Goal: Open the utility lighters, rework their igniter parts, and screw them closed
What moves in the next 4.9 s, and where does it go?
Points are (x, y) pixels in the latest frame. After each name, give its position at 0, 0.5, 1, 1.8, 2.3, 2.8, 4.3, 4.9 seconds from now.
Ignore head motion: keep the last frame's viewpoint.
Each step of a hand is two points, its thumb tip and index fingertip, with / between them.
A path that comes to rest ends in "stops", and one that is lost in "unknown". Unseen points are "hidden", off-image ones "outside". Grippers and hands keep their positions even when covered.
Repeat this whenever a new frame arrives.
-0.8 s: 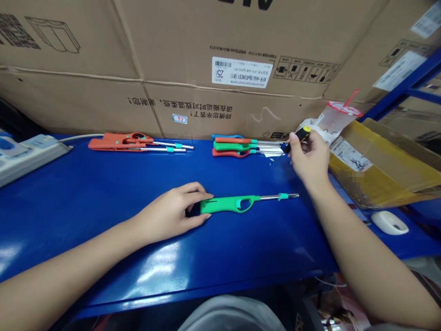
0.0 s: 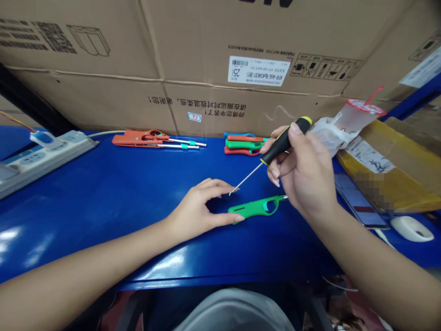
green utility lighter: (260, 208) (260, 208) (260, 208) (260, 208) (260, 208) (256, 209) (252, 210) (247, 213)
black and yellow screwdriver: (274, 151) (266, 162) (265, 164) (259, 170) (258, 172) (255, 180) (246, 187) (246, 191)
left hand: (241, 221)/(239, 192) (231, 202)/(233, 202) (232, 203)/(234, 204) (229, 204)/(229, 208) (230, 208)/(231, 198) (239, 228)/(241, 208) (238, 223)/(241, 210) (238, 224)/(241, 212)
right hand: (292, 119)/(280, 138) (280, 139)/(271, 151) (282, 140)/(271, 154) (270, 155)/(264, 158) (268, 157)/(264, 159) (260, 166)/(257, 172) (253, 198)/(243, 162) (245, 203)/(240, 164)

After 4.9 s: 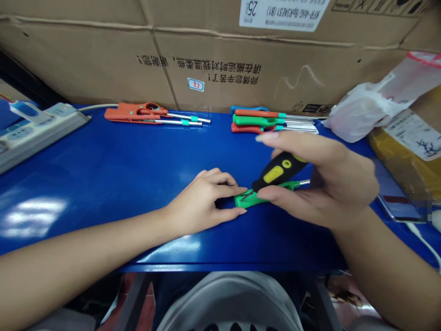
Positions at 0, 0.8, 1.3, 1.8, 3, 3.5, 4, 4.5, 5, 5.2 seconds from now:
green utility lighter: (255, 199) (262, 196) (251, 201) (263, 195) (260, 198) (262, 196) (262, 196) (249, 201) (260, 197) (243, 201)
black and yellow screwdriver: (270, 176) (270, 169) (272, 173) (273, 170) (264, 174) (267, 173) (264, 175) (267, 178) (265, 178) (263, 186)
right hand: (257, 191)/(260, 128) (268, 183)/(255, 123) (252, 189)/(253, 140) (274, 179)/(254, 127) (259, 189)/(257, 148) (268, 185)/(250, 146) (273, 181)/(251, 150) (258, 190)/(254, 160) (275, 182)/(249, 153) (258, 192)/(246, 171)

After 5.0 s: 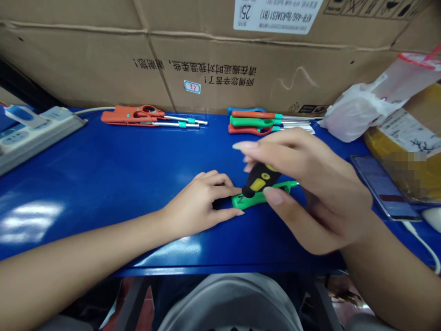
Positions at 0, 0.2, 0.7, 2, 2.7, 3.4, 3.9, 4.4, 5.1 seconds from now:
green utility lighter: (256, 199) (240, 202) (249, 201) (249, 203) (251, 197) (247, 189) (228, 162) (234, 175) (231, 176)
left hand: (242, 212)/(245, 197) (242, 210)/(245, 197) (242, 210)/(246, 196) (241, 207)/(241, 202) (217, 210)/(230, 192) (225, 193)/(230, 188) (220, 168)/(208, 177) (232, 182)/(220, 192) (234, 175)/(215, 192)
right hand: (268, 184)/(240, 156) (252, 194)/(239, 174) (257, 190)/(237, 152) (242, 193)/(233, 161) (310, 112)/(342, 68) (288, 151)/(280, 146) (284, 159)/(275, 160) (259, 177)/(254, 181) (257, 180)/(250, 179)

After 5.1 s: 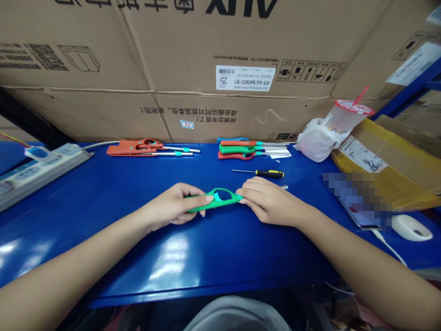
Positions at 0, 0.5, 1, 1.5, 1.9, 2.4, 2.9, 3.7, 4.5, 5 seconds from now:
green utility lighter: (219, 199) (223, 201) (220, 194) (246, 139) (250, 139) (244, 139) stops
orange lighter shell half: hidden hidden hidden hidden hidden hidden hidden (253, 225) (228, 198) (225, 186)
orange lighter shell half with slot: (132, 151) (132, 151) (132, 151) (132, 151) (132, 151) (132, 151) (135, 153) (248, 225) (232, 222) (226, 221)
lighter gas tank and nozzle assembly: hidden hidden hidden hidden hidden hidden hidden hidden (242, 221) (233, 216)
left hand: (220, 198)/(206, 213) (222, 204)/(209, 216) (218, 193)/(207, 211) (234, 140)/(237, 136) (237, 139)/(239, 136) (187, 152)/(196, 148) (142, 158)/(142, 152) (246, 233)/(236, 227) (208, 193)/(216, 185) (214, 228)/(223, 216)
right hand: (241, 200)/(236, 200) (244, 202)/(239, 206) (239, 197)/(233, 195) (249, 177)/(242, 170) (254, 176)/(246, 168) (261, 174)/(251, 171) (271, 173)/(264, 172) (251, 240)/(255, 221) (248, 199)/(260, 201) (253, 225)/(260, 219)

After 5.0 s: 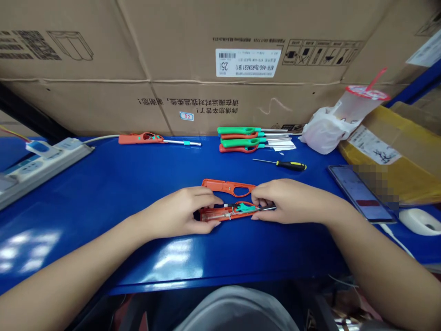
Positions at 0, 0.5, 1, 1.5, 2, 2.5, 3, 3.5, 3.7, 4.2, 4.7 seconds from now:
orange lighter shell half with slot: (227, 214) (230, 199) (234, 205) (233, 200) (235, 204) (235, 234) (234, 228) stops
lighter gas tank and nozzle assembly: (234, 210) (265, 195) (233, 199) (237, 194) (233, 191) (231, 195) (229, 197) (226, 195) stops
teal lighter trigger: (245, 208) (244, 200) (244, 197) (243, 195) (243, 196) (244, 197) (242, 197) (251, 182) hidden hidden hidden
left hand: (215, 221)/(224, 210) (214, 204)/(217, 194) (212, 208)/(218, 209) (212, 207)/(226, 198) (214, 208)/(227, 200) (215, 232)/(224, 216) (216, 207)/(220, 200) (214, 196)/(212, 194) (216, 197)/(216, 193) (214, 202)/(218, 196) (213, 198)/(214, 195)
right hand: (255, 219)/(262, 213) (253, 201)/(254, 198) (266, 207)/(263, 205) (265, 201)/(259, 205) (265, 198)/(263, 203) (266, 205)/(265, 205) (250, 199)/(243, 192) (255, 184)/(255, 184) (249, 204)/(252, 204) (249, 195)/(251, 195) (248, 195)/(249, 197)

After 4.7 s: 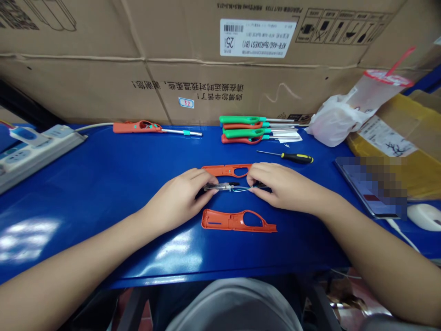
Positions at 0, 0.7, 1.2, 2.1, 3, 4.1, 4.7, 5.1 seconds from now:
lighter gas tank and nozzle assembly: (229, 187) (230, 186) (230, 182) (244, 164) (252, 160) (234, 180) (234, 185) (234, 187)
left hand: (216, 191)/(216, 187) (220, 191)/(223, 185) (219, 187)/(221, 181) (241, 191)/(236, 174) (242, 186)/(244, 189) (232, 183)/(224, 175) (234, 188)/(232, 184) (231, 190)/(232, 188)
right hand: (252, 188)/(253, 190) (247, 193)/(241, 183) (243, 190)/(243, 189) (247, 173)/(248, 167) (247, 170)/(254, 164) (244, 185)/(241, 188) (241, 186)/(242, 190) (242, 190)/(246, 194)

